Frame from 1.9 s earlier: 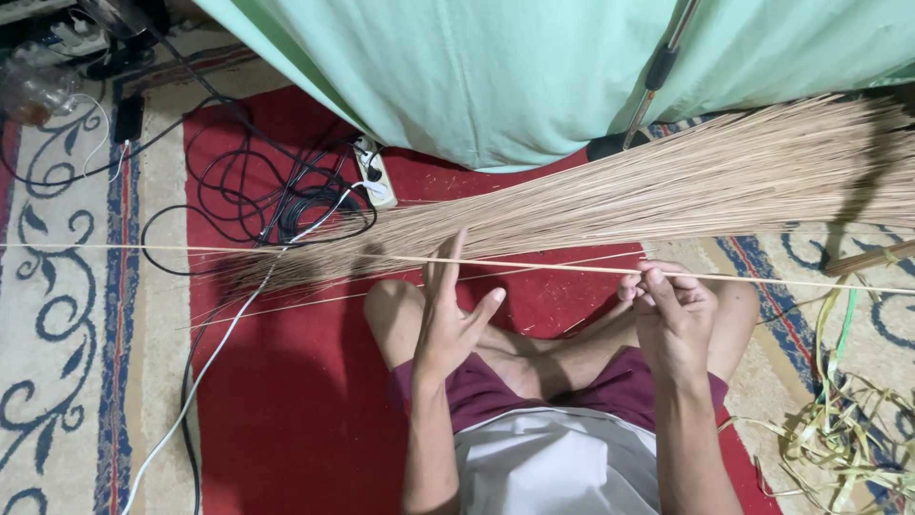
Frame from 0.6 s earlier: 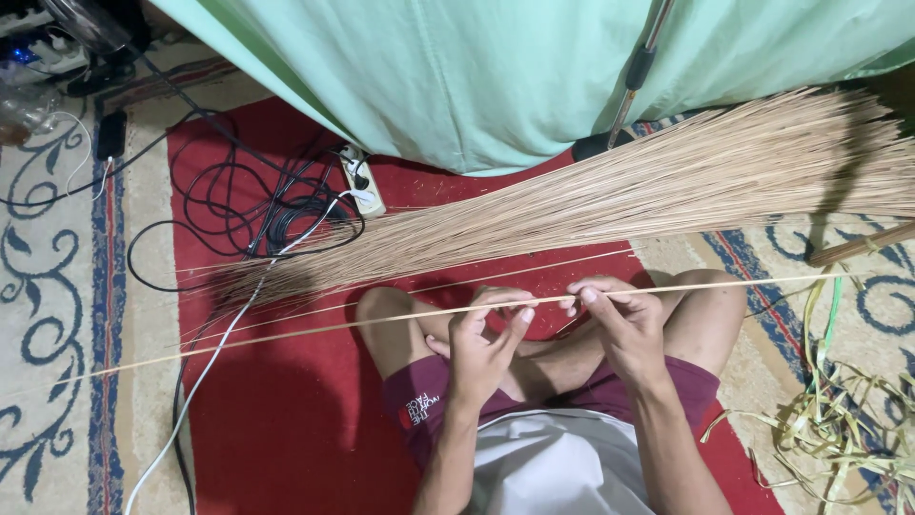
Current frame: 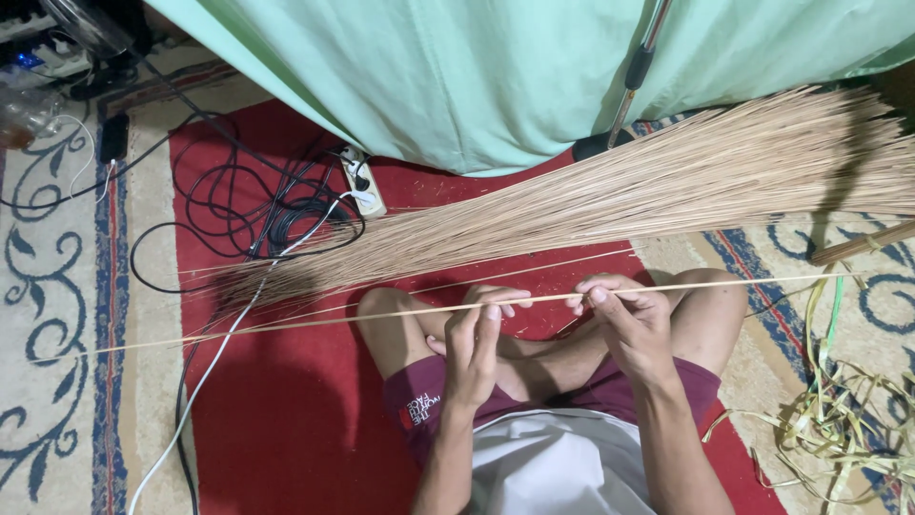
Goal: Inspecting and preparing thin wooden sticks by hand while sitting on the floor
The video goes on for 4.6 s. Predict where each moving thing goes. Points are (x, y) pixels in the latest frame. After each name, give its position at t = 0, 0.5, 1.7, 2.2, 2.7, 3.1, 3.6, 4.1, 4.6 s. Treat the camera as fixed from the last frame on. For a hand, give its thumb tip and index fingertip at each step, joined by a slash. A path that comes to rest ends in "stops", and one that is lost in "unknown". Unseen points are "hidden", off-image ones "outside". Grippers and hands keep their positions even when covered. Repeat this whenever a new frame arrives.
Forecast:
long thin wooden stick: (455, 308) (458, 292) (435, 305) (428, 305) (428, 313) (400, 307) (392, 314) stops
left hand: (492, 303)/(528, 297) (497, 305)/(489, 263) (502, 292)/(522, 294) (498, 293)/(517, 295) (501, 299)/(518, 299) (502, 295)/(513, 293) (506, 295)/(519, 294) (501, 298)/(518, 299) (507, 297)/(530, 297)
right hand: (591, 293)/(579, 291) (606, 283)/(597, 281) (592, 289)/(576, 280) (566, 310)/(563, 292) (607, 275)/(583, 277) (583, 285)/(579, 270) (594, 285)/(576, 276) (595, 295)/(579, 283) (595, 293)/(587, 286)

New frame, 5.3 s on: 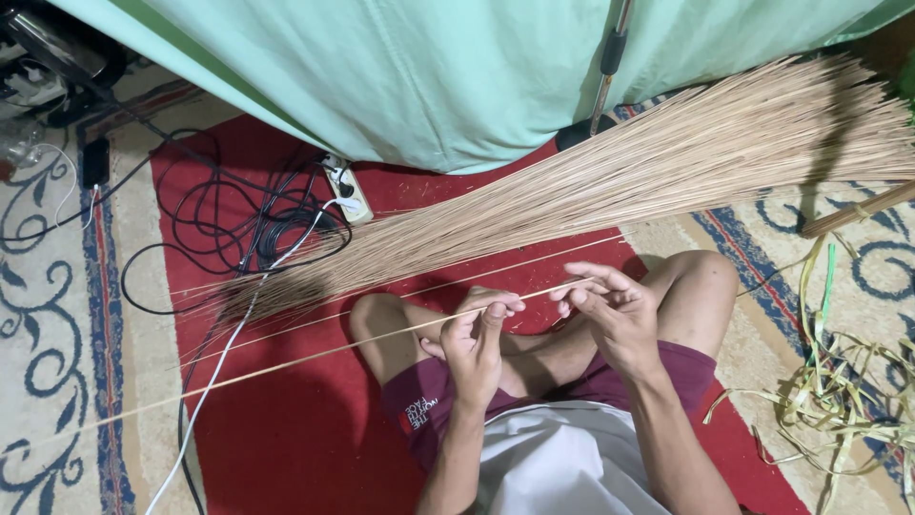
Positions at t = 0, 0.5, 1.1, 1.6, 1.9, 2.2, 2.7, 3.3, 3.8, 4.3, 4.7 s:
long thin wooden stick: (336, 351) (328, 336) (328, 327) (316, 336) (321, 341) (327, 339) (324, 341) (308, 367) (324, 354) (311, 380) (314, 364)
left hand: (499, 299)/(517, 300) (480, 297)/(498, 297) (484, 298)/(504, 298) (484, 297)/(506, 296) (490, 297)/(512, 297) (485, 297)/(507, 295) (474, 299)/(496, 294) (494, 291)/(513, 285) stops
right hand: (570, 292)/(565, 268) (628, 266)/(567, 270) (571, 282)/(560, 306) (586, 272)/(554, 310) (563, 281)/(556, 309) (549, 292)/(550, 295) (556, 291)/(542, 292) (547, 275)/(540, 280) (543, 308)/(543, 318) (540, 317)/(537, 323) (565, 265)/(557, 262)

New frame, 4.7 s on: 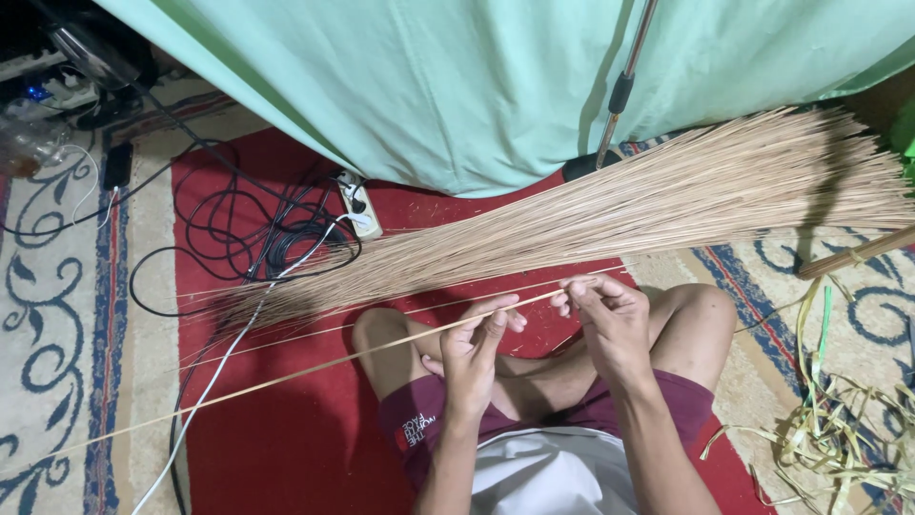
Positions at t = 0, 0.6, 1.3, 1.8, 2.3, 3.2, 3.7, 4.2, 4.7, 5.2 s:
long thin wooden stick: (326, 365) (337, 292) (360, 317) (350, 321) (344, 314) (358, 313) (362, 326) (350, 328) (333, 330) (335, 320)
left hand: (504, 311)/(518, 298) (463, 311)/(465, 291) (470, 299)/(493, 294) (466, 299)/(486, 292) (461, 302)/(483, 296) (458, 303)/(479, 299) (464, 302)/(478, 294) (451, 300)/(468, 293) (483, 300)/(504, 299) (475, 301)/(501, 303)
right hand: (573, 286)/(565, 283) (650, 261)/(646, 265) (562, 298)/(564, 276) (552, 312)/(549, 327) (559, 292)/(543, 291) (576, 296)/(569, 296) (557, 302)/(552, 306) (565, 319)/(602, 232) (574, 290)/(561, 289) (579, 286)/(559, 300)

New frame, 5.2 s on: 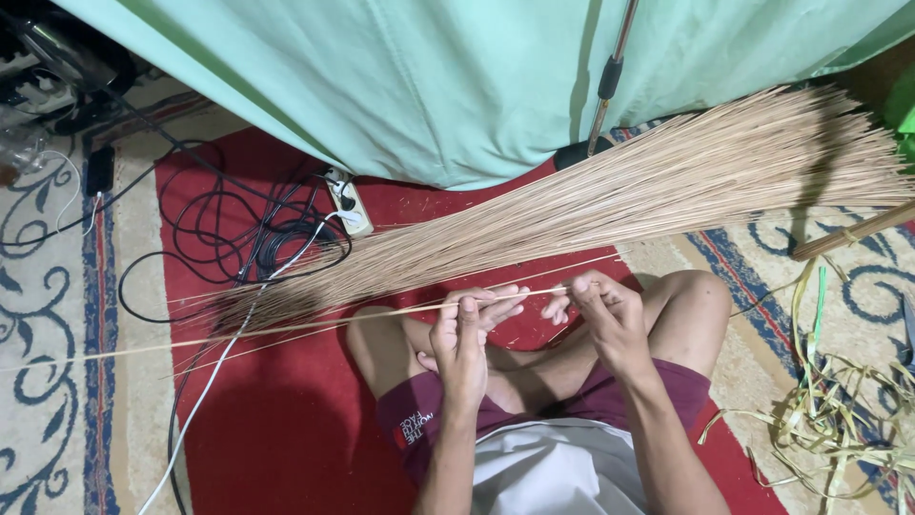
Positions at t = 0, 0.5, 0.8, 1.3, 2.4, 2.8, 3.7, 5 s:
long thin wooden stick: (322, 325) (343, 323) (337, 324) (342, 297) (415, 302) (399, 306) (392, 318) (392, 318)
left hand: (465, 300)/(492, 300) (459, 299)/(488, 299) (459, 299)/(486, 299) (495, 286)/(479, 273) (329, 304)/(328, 316) (446, 304)/(445, 292) (453, 286)/(443, 279) (423, 284)/(426, 274)
right hand: (570, 280)/(551, 295) (551, 304)/(548, 299) (580, 293)/(563, 283) (557, 284)/(550, 301) (637, 256)/(645, 257) (608, 263)/(609, 255) (583, 240)/(582, 246) (574, 220)/(568, 226)

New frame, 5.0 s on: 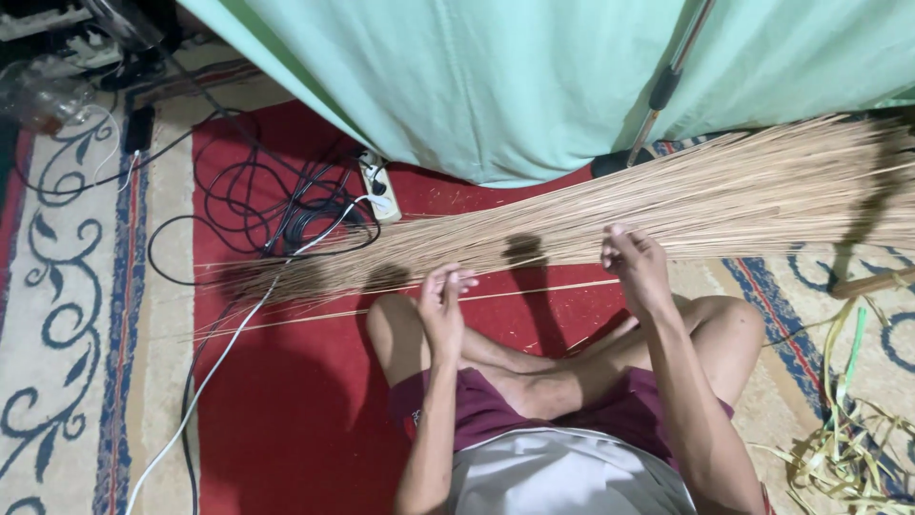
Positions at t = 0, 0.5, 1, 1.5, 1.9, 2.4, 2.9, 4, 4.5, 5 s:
long thin wooden stick: (629, 233) (596, 255) (599, 260) (611, 274) (616, 283) (621, 288) (624, 290) (590, 296) (522, 310) (530, 300)
left hand: (452, 275)/(457, 265) (454, 292)/(432, 295) (422, 299)/(388, 295) (420, 317)/(427, 310) (442, 325)/(416, 315) (437, 329)/(444, 326) (458, 321)/(466, 316) (439, 314)/(462, 309) (485, 321)/(511, 320) (457, 314)/(485, 311)
right hand: (615, 226)/(607, 232) (557, 256)/(551, 257) (553, 261)/(543, 265) (518, 280)/(512, 286) (508, 299)/(504, 303) (511, 303)/(506, 309) (522, 301)/(498, 290) (543, 295)/(527, 270) (537, 296)/(523, 279) (544, 291)/(535, 275)

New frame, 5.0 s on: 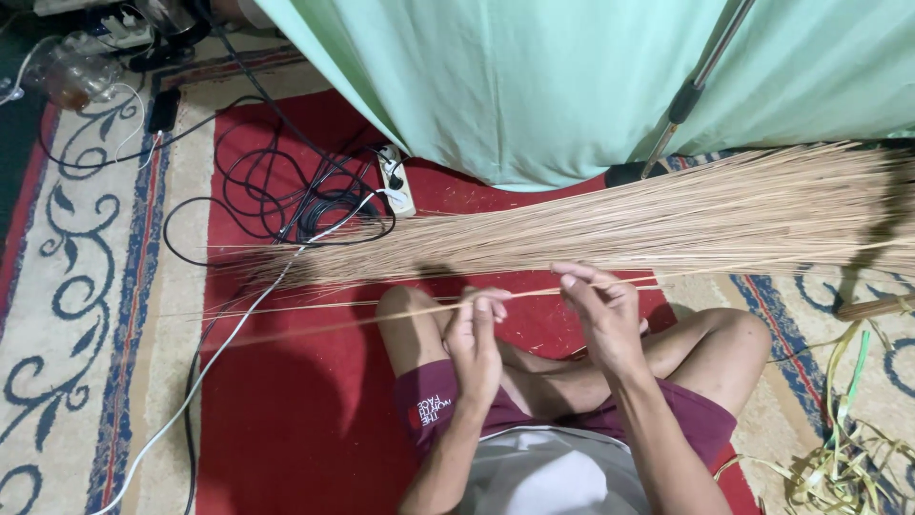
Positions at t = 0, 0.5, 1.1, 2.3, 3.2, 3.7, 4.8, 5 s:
long thin wooden stick: (550, 292) (551, 306) (517, 311) (432, 320) (476, 308) (491, 318) (577, 304) (565, 307)
left hand: (479, 300)/(506, 299) (472, 308)/(503, 311) (486, 315)/(511, 314) (491, 306)/(522, 308) (497, 304)/(519, 305) (522, 311)/(538, 310) (496, 305)/(519, 306) (502, 312)/(523, 313)
right hand: (564, 284)/(556, 269) (562, 295)/(551, 279) (589, 285)/(585, 266) (608, 286)/(599, 269) (584, 302)/(573, 299) (548, 304)/(550, 317) (600, 290)/(593, 320) (602, 291)/(590, 277)

